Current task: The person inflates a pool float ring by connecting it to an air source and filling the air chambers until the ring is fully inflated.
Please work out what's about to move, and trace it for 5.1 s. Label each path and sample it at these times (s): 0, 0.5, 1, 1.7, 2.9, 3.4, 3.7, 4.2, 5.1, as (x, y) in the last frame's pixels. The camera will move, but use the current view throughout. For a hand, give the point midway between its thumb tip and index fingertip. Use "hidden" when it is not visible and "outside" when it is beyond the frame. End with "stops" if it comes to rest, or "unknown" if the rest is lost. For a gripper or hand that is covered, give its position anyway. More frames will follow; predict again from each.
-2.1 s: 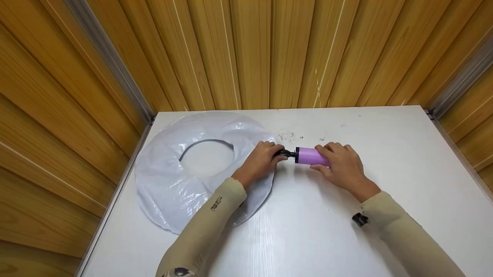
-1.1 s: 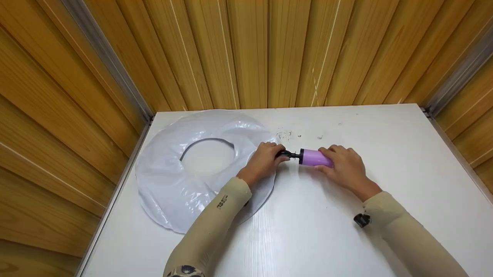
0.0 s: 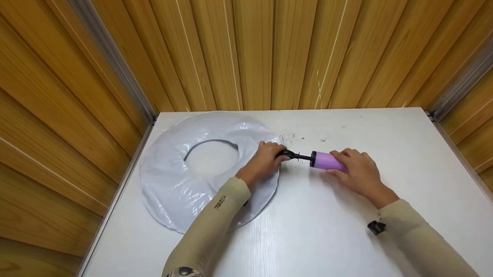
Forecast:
purple and black hand pump: (320, 160) (313, 161) (324, 162) (314, 160) (328, 168) (311, 162) (316, 163) (342, 170) (314, 164)
right hand: (334, 164) (325, 164) (344, 167) (329, 165) (346, 174) (326, 169) (333, 170) (359, 175) (328, 171)

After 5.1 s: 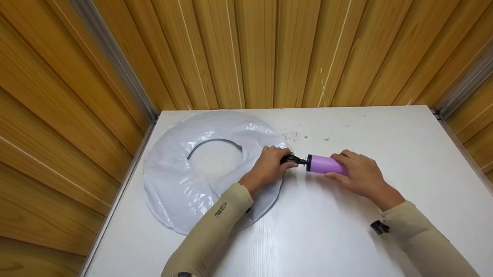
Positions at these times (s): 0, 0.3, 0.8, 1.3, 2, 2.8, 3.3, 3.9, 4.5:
white inflatable pool ring: (204, 184) (204, 183) (197, 183) (204, 184) (203, 185) (200, 183) (200, 184) (190, 182) (200, 183)
purple and black hand pump: (317, 164) (327, 166) (331, 171) (311, 165) (328, 164) (314, 165) (311, 163) (340, 167) (313, 163)
left hand: (299, 165) (295, 164) (290, 161) (296, 163) (294, 162) (293, 165) (292, 163) (281, 160) (294, 164)
right hand: (332, 171) (344, 173) (347, 176) (324, 172) (344, 171) (328, 172) (325, 171) (355, 174) (326, 170)

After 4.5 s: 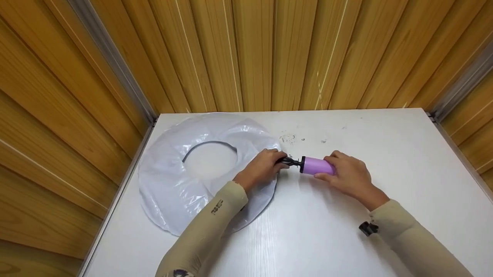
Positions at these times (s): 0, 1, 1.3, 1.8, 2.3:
purple and black hand pump: (310, 165) (337, 170) (314, 165) (311, 165) (329, 170)
right hand: (323, 173) (351, 174) (329, 174) (325, 173) (346, 176)

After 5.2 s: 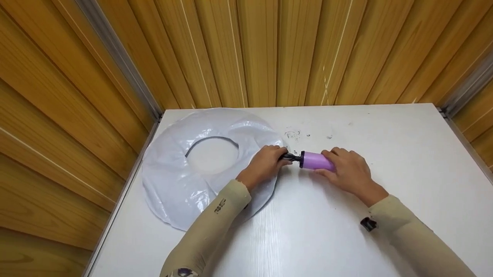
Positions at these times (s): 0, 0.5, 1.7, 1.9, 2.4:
purple and black hand pump: (310, 160) (329, 162) (312, 155) (317, 157) (349, 156)
right hand: (324, 166) (345, 167) (326, 160) (332, 163) (365, 162)

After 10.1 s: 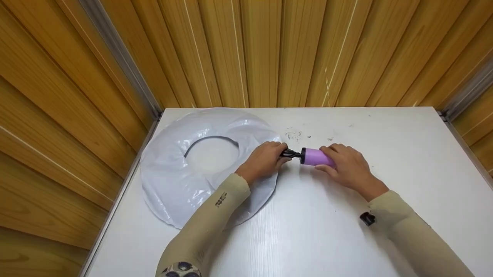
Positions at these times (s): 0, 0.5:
purple and black hand pump: (311, 157) (343, 159)
right hand: (323, 161) (355, 164)

